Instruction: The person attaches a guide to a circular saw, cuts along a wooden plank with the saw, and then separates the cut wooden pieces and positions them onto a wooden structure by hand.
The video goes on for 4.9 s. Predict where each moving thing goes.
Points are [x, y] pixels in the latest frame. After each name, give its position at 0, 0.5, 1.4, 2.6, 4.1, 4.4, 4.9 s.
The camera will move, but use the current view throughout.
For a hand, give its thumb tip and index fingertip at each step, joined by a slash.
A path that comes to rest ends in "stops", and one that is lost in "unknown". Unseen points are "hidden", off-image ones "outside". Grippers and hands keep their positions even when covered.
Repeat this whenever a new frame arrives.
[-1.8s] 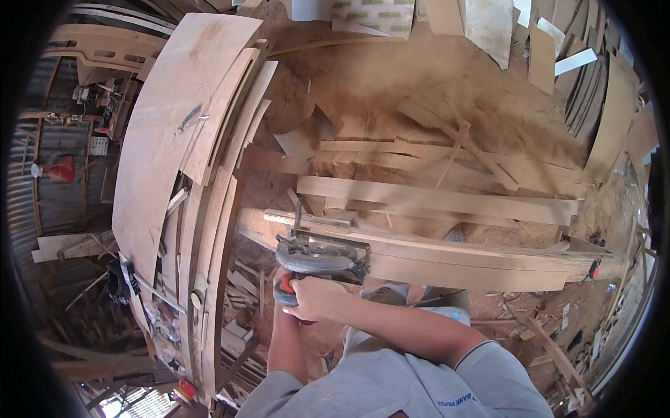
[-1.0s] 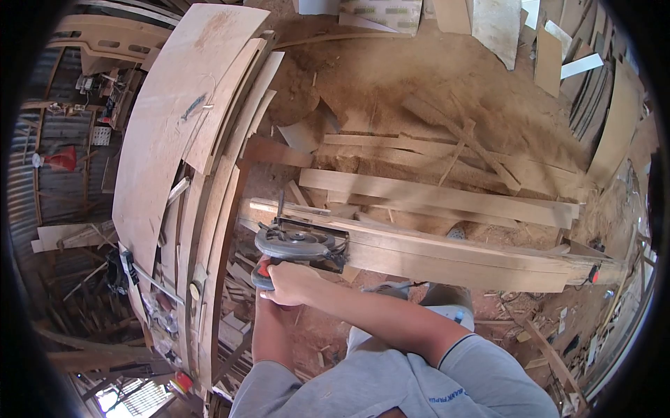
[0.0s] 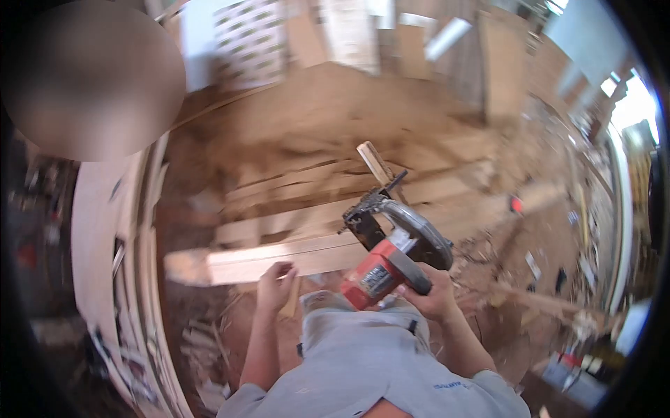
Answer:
red and grey circular saw with guide: [398, 246] [538, 262] [553, 196] [551, 187] [562, 194] stops
short sawn wooden plank: [304, 257] [304, 257] [357, 246] [347, 315] [384, 254] [376, 249] [383, 265]
left hand: [293, 270]/[291, 265] [430, 265]/[420, 261] [442, 209]/[425, 237] [469, 375]/[453, 347] [464, 256]/[460, 246] [459, 256]/[456, 242] [363, 309]/[364, 277]
right hand: [400, 289]/[402, 269] [549, 281]/[549, 275] [547, 217]/[551, 199] [552, 215]/[554, 203] [541, 227]/[551, 212] [499, 226]/[477, 223] [519, 276]/[509, 248]

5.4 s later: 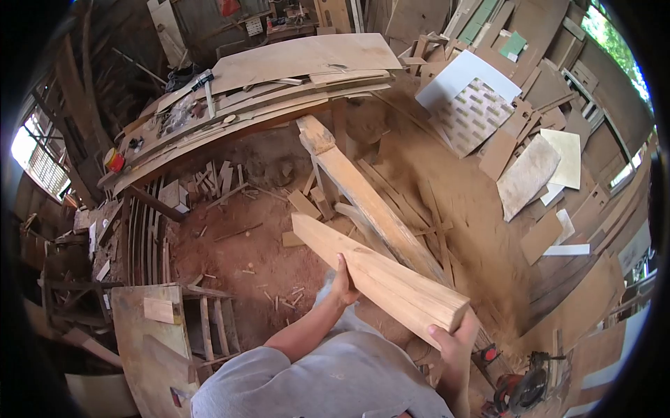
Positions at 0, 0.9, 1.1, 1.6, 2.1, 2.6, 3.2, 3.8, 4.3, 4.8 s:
red and grey circular saw with guide: [522, 390] [522, 390] [522, 390] [522, 390] [522, 390] [522, 390] [522, 390] [523, 385] outside [528, 414]
short sawn wooden plank: [377, 277] [259, 186] [254, 168] stops
left hand: [338, 252]/[365, 254] [235, 140]/[231, 130] [231, 126]/[227, 119] [239, 113]/[233, 110] [356, 164]/[355, 155] [452, 295]/[459, 289] [519, 370]/[521, 367] [525, 387]/[527, 378] outside/[557, 416] [536, 404]/[537, 398]
right hand: [432, 328]/[446, 301] [241, 143]/[238, 138] [240, 128]/[241, 119] [314, 74]/[317, 67] [516, 165]/[561, 48] unknown

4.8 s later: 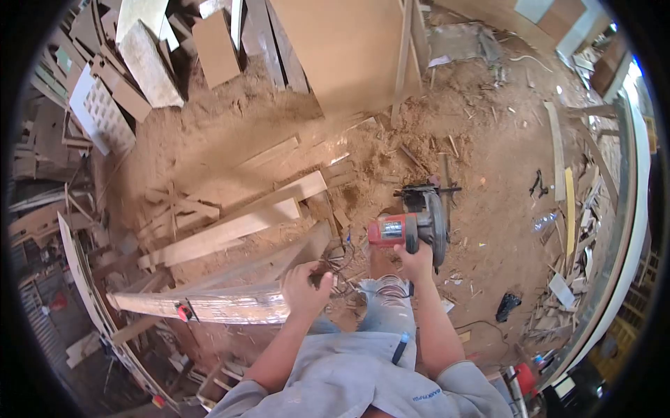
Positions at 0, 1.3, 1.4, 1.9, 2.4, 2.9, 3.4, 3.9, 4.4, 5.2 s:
red and grey circular saw with guide: [417, 225] [376, 172] stops
long wooden plank: [225, 234] [235, 231] [235, 230] [234, 221] [198, 245] [191, 290] [115, 394] [125, 384] [130, 385] [120, 380]
red and black tape measure: [183, 311] [183, 311] [183, 311] [183, 311] [183, 311] [183, 311] [183, 311] [189, 307] [194, 305] [193, 348]
left hand: [328, 276]/[317, 266] [316, 270]/[306, 265] [316, 273]/[308, 268] [302, 263]/[299, 263] [301, 271]/[294, 261] [155, 328]/[199, 297] [185, 330]/[176, 319] [189, 314]/[182, 310] [190, 316]/[187, 315] [177, 368]/[175, 365]
right hand: [397, 246]/[402, 247] [288, 210]/[294, 204] [286, 209]/[290, 207] [301, 206]/[305, 193] [345, 236]/[324, 177] outside/[177, 402] outside outside outside unknown

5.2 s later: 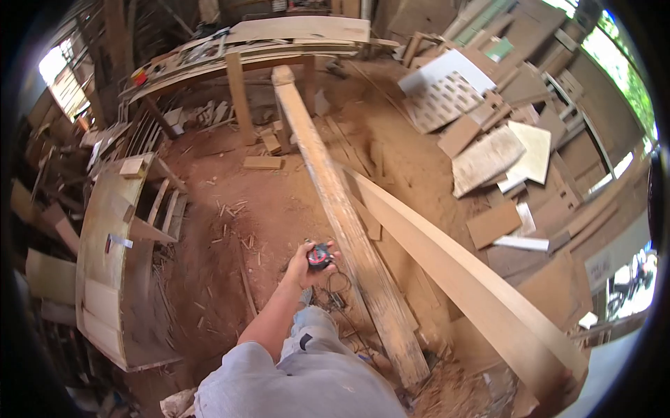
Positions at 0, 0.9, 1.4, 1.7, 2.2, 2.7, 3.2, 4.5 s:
long wooden plank: [461, 270] [305, 169] [304, 165] [364, 193] [429, 264] [438, 296] [400, 264] [404, 312]
red and black tape measure: [318, 257] [126, 244] [118, 233] stops
left hand: [311, 243]/[319, 245] [113, 235]/[115, 232] [155, 230]/[163, 236] [248, 199]/[254, 202] [365, 207]/[388, 216] [384, 222]/[398, 225] [404, 269]/[412, 273] [384, 255]/[372, 235]
right hand: [563, 359]/[579, 350] [351, 126]/[387, 122] [353, 120]/[387, 120] [489, 191]/[518, 199] [571, 401]/[572, 400] outside outside [459, 413]/[441, 417]

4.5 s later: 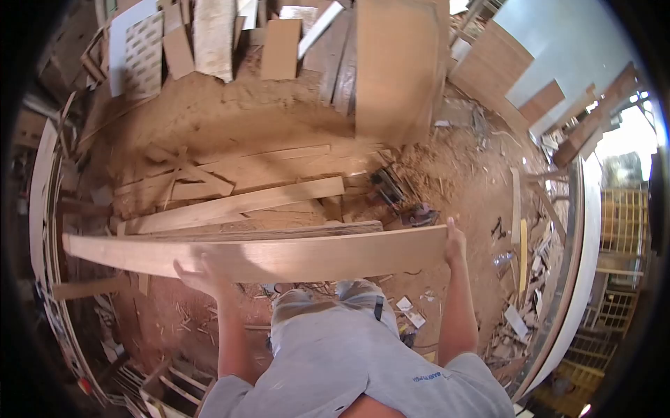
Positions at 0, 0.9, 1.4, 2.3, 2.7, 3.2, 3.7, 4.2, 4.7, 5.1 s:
long wooden plank: [267, 259] [333, 220] [332, 220] [313, 243] [247, 255] [191, 262] [164, 259] [137, 256] [112, 256] [101, 258]
thin black pen: hidden hidden hidden hidden hidden hidden hidden hidden [164, 344] [134, 327]
left hand: [201, 254]/[177, 262] [345, 221]/[338, 213] [342, 222]/[336, 214] [340, 227]/[326, 211] [329, 279]/[310, 258] [304, 295]/[289, 279] [225, 345]/[220, 342] [217, 363]/[218, 364] [168, 340]/[170, 342] [120, 311]/[122, 310]
right hand: [451, 219]/[444, 234] [444, 203]/[429, 218] [444, 201]/[427, 217] [437, 217]/[424, 217] [435, 213]/[437, 206] [315, 266]/[306, 246] [241, 291]/[224, 263] [215, 285]/[201, 251] [160, 273]/[146, 244] [121, 265]/[108, 245]

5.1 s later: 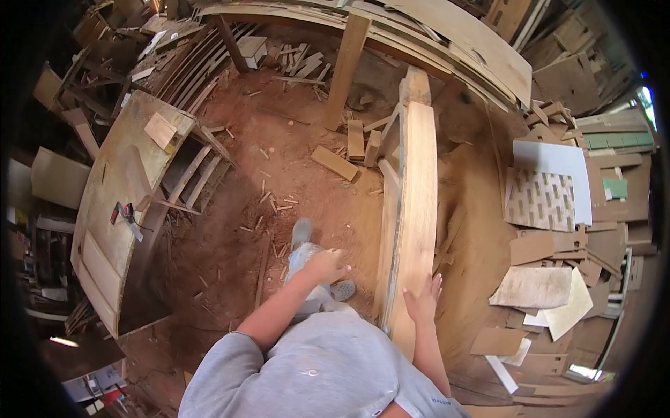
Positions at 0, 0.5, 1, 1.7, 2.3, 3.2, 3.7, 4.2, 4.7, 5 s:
long wooden plank: [417, 235] [418, 192] [421, 191] [416, 332] [395, 383] outside outside [424, 398] [386, 359] [396, 354]
thin black pen: [307, 236] [333, 162] hidden hidden hidden hidden hidden hidden hidden hidden
left hand: [348, 268]/[344, 253] [340, 170]/[336, 169] [351, 152]/[349, 151] [413, 321]/[434, 317] [389, 369]/[413, 359] [369, 412]/[395, 398] outside/[436, 416] [451, 399]/[492, 368] [398, 337]/[401, 336] [404, 330]/[398, 331]
right hand: [405, 292]/[432, 274] [403, 211]/[438, 200] [408, 204]/[438, 197] [396, 336]/[413, 347] [384, 364]/[399, 389] outside [343, 384]/[375, 397] outside outside outside

